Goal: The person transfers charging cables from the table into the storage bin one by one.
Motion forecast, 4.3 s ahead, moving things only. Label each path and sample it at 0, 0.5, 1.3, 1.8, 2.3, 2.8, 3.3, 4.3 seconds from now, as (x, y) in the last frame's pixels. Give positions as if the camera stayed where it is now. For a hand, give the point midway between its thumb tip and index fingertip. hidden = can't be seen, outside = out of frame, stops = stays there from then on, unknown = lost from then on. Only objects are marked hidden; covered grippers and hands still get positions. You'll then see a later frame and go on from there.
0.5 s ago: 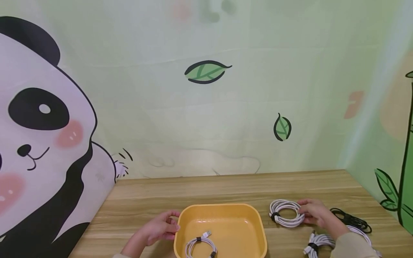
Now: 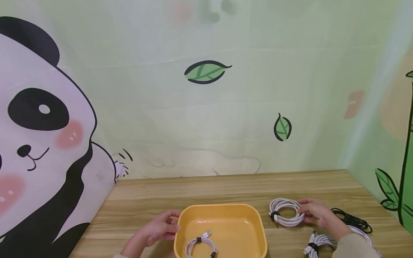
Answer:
medium coiled white cable: (286, 212) (284, 209) (282, 204) (280, 200) (273, 201) (267, 203) (262, 206) (248, 218)

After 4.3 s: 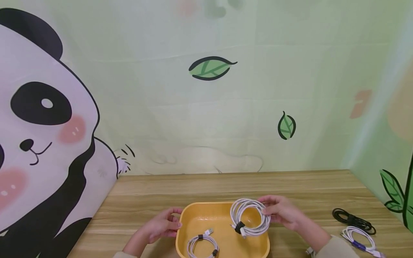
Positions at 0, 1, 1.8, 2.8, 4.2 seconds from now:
medium coiled white cable: (250, 217) (241, 225) (233, 231) (232, 238) (228, 242)
right hand: (252, 201) (243, 206) (235, 210) (232, 216) (228, 217)

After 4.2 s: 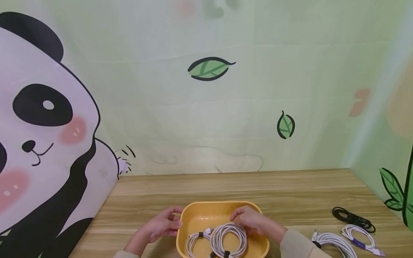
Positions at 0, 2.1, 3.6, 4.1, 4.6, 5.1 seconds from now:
right hand: (228, 216) (243, 202) (267, 204) (277, 207) (285, 206) (292, 205)

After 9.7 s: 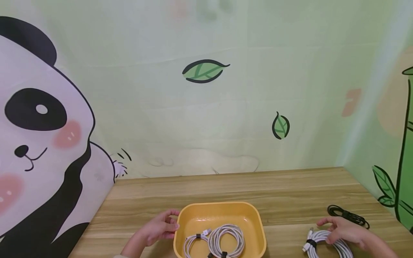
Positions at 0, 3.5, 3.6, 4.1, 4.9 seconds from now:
large coiled white cable: (328, 247) hidden (311, 234) (304, 226) (296, 222)

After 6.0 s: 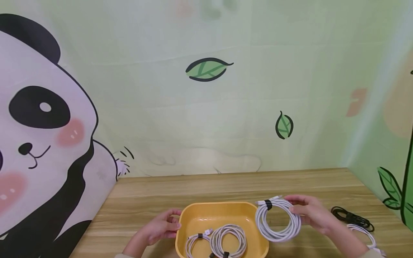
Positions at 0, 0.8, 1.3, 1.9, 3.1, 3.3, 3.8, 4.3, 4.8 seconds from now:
large coiled white cable: (278, 220) (264, 220) (251, 221) (235, 224) (220, 229) (217, 229) (211, 230) (207, 229) (203, 227)
right hand: (277, 198) (263, 199) (252, 199) (238, 202) (226, 208) (223, 209) (218, 210) (216, 210) (212, 209)

